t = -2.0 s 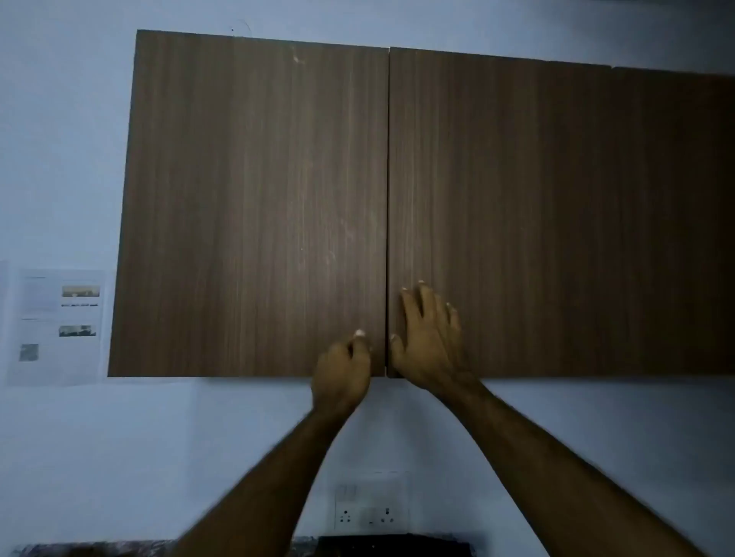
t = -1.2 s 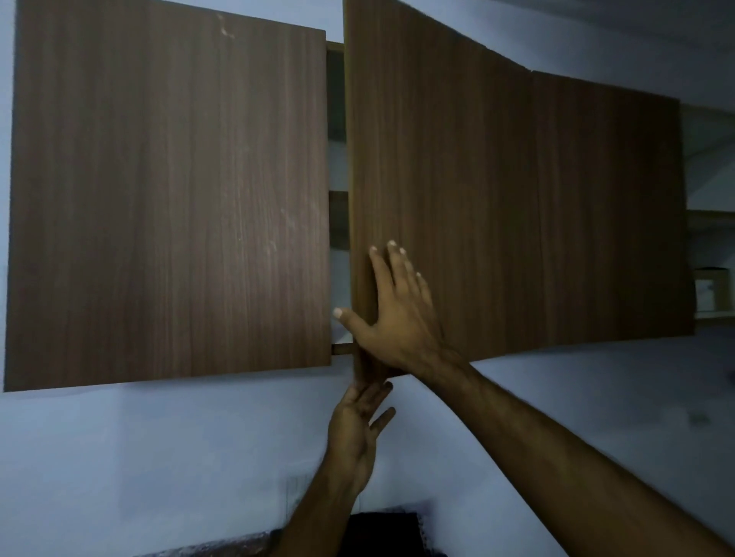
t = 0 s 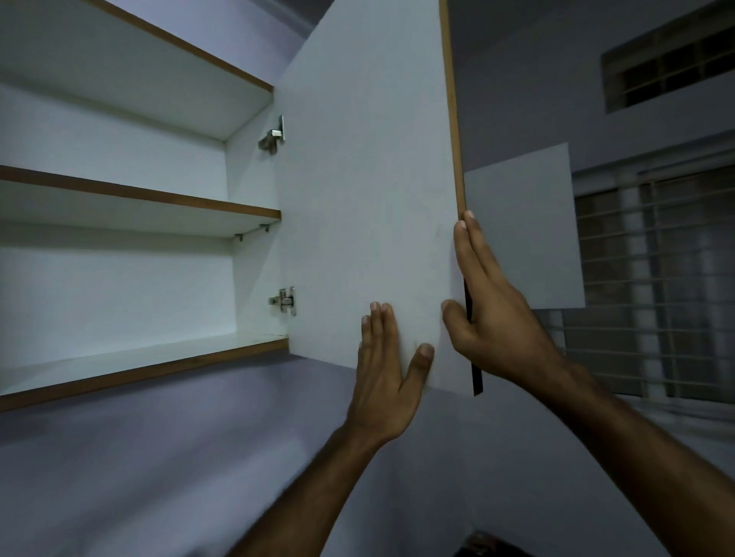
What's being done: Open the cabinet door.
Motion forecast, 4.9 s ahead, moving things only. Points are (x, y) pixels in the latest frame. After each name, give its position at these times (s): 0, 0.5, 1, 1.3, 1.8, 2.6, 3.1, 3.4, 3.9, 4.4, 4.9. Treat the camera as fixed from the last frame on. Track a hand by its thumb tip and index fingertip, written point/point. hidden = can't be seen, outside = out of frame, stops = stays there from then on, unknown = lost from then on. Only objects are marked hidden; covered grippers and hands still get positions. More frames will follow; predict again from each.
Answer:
wood-grain cabinet door: (367, 189) (384, 193) (385, 200) (385, 200) (385, 200) (385, 200) hidden hidden hidden hidden hidden
left hand: (425, 348)/(381, 306) (450, 348)/(417, 304) (361, 340)/(335, 284) (94, 341)/(39, 277) outside outside unknown
right hand: (447, 303)/(464, 224) (482, 297)/(502, 233) (394, 315)/(415, 246) (170, 362)/(184, 291) outside outside unknown

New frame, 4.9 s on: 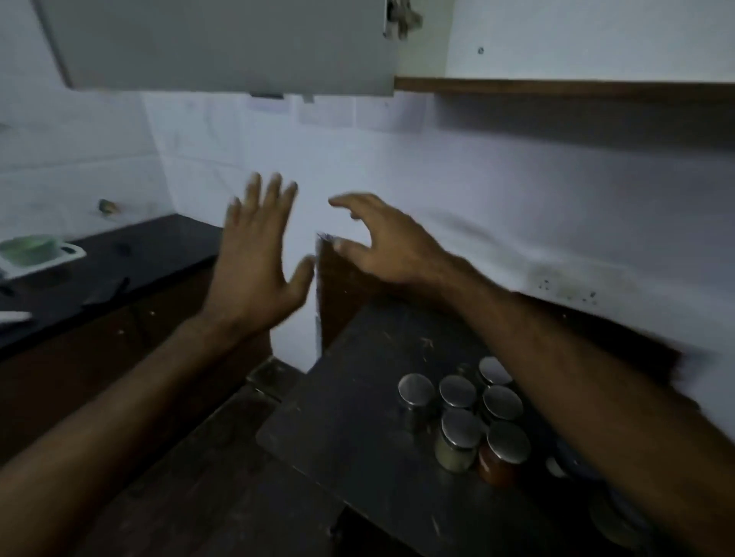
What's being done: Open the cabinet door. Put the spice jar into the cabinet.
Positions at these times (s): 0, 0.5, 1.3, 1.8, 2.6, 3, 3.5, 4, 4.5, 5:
glass jar of cloves: (416, 402) (416, 402) (424, 321) (448, 237) outside (491, 37) (488, 42) stops
left hand: (310, 254)/(286, 184) (390, 403)/(382, 376) (399, 332)/(419, 349) (455, 268)/(437, 236) (507, 17)/outside (466, 26)/outside (465, 45)/(482, 17) (477, 20)/outside (450, 237)/(460, 228) (436, 384)/(441, 377)
right hand: (336, 242)/(332, 198) (415, 391)/(418, 358) (434, 331)/(413, 296) (479, 218)/(462, 182) outside (489, 31)/(502, 6) (516, 31)/(502, 24) (524, 10)/outside (481, 234)/(483, 226) (441, 395)/(451, 374)

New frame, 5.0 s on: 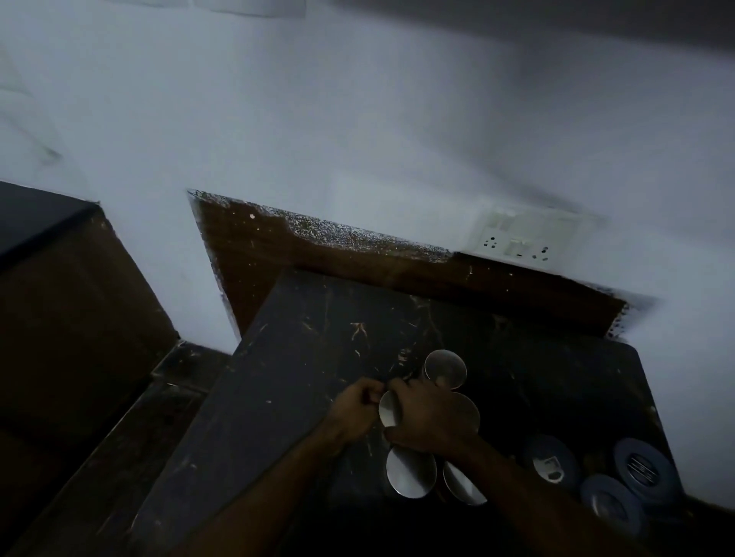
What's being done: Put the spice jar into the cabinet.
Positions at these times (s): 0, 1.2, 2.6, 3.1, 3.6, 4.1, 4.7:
glass jar of black pepper: (394, 413) (460, 169) outside outside outside stops
left hand: (373, 412)/(379, 396) (452, 227)/(411, 185) outside outside outside (431, 92)/(448, 60) (432, 383)/(436, 361)
right hand: (382, 432)/(392, 392) (472, 154)/(488, 117) outside outside outside unknown

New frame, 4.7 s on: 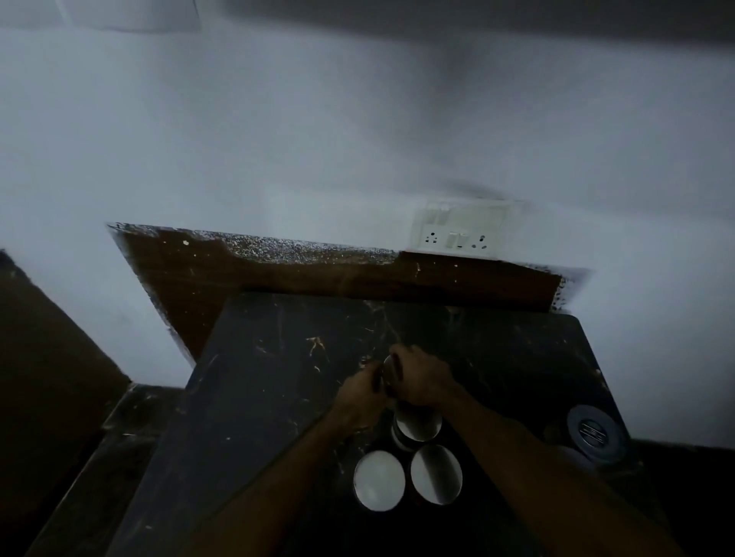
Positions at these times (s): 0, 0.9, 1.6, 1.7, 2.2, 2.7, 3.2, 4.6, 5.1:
glass jar of cinnamon: (392, 377) (401, 261) hidden hidden outside outside outside outside outside
left hand: (390, 389)/(392, 365) (386, 287)/(402, 274) (471, 22)/outside outside outside outside outside (392, 203)/(421, 159) (375, 435)/(392, 414)
right hand: (383, 368)/(392, 354) (403, 242)/(404, 204) outside unknown

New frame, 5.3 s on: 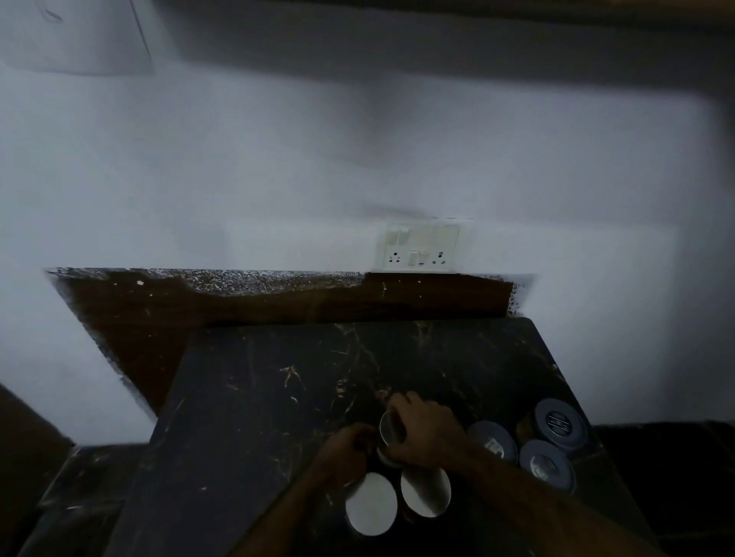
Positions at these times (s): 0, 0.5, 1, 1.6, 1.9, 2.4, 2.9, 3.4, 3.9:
glass jar of cinnamon: (393, 438) (402, 299) hidden outside outside outside outside stops
left hand: (364, 454)/(377, 432) (410, 340)/(388, 290) outside outside outside outside outside (355, 313)/(353, 283) (341, 504)/(351, 491)
right hand: (383, 454)/(388, 406) (387, 284)/(396, 260) outside outside outside outside outside (406, 293)/(394, 258) (373, 545)/(353, 489)

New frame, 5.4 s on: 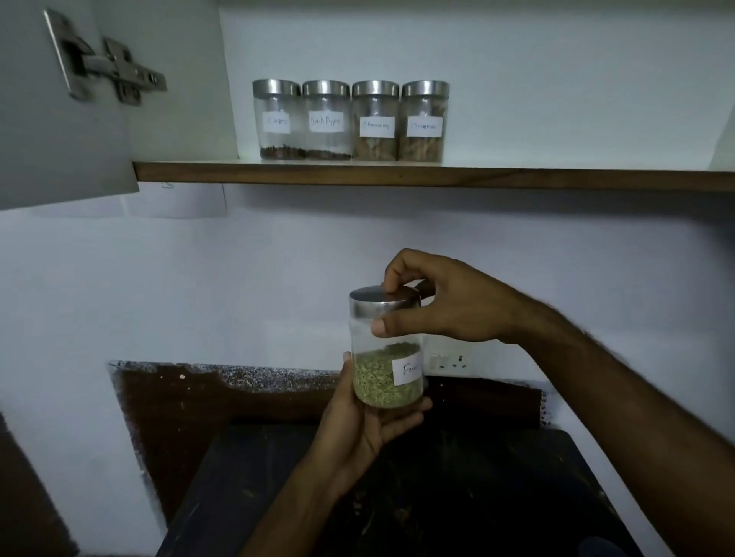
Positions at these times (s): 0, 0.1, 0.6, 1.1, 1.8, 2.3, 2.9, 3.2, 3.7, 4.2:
glass jar of fennel: (387, 348) (391, 339) (413, 255) (529, 9) (489, 118) (474, 124) (473, 125) (473, 127) (490, 106) hidden
left hand: (356, 354)/(407, 364) (350, 341)/(383, 336) (413, 314)/(400, 265) (519, 50)/outside (422, 111)/(434, 99) (423, 99)/(433, 94) (423, 97)/(431, 96) (425, 99)/(431, 89) (493, 40)/outside (421, 469)/(430, 468)
right hand: (377, 326)/(391, 295) (376, 316)/(396, 286) (408, 232)/(417, 194) outside (475, 98)/(487, 76) (482, 103)/(480, 85) (481, 104)/(478, 88) (480, 105)/(477, 88) (509, 94)/(513, 53) (464, 522)/(458, 488)

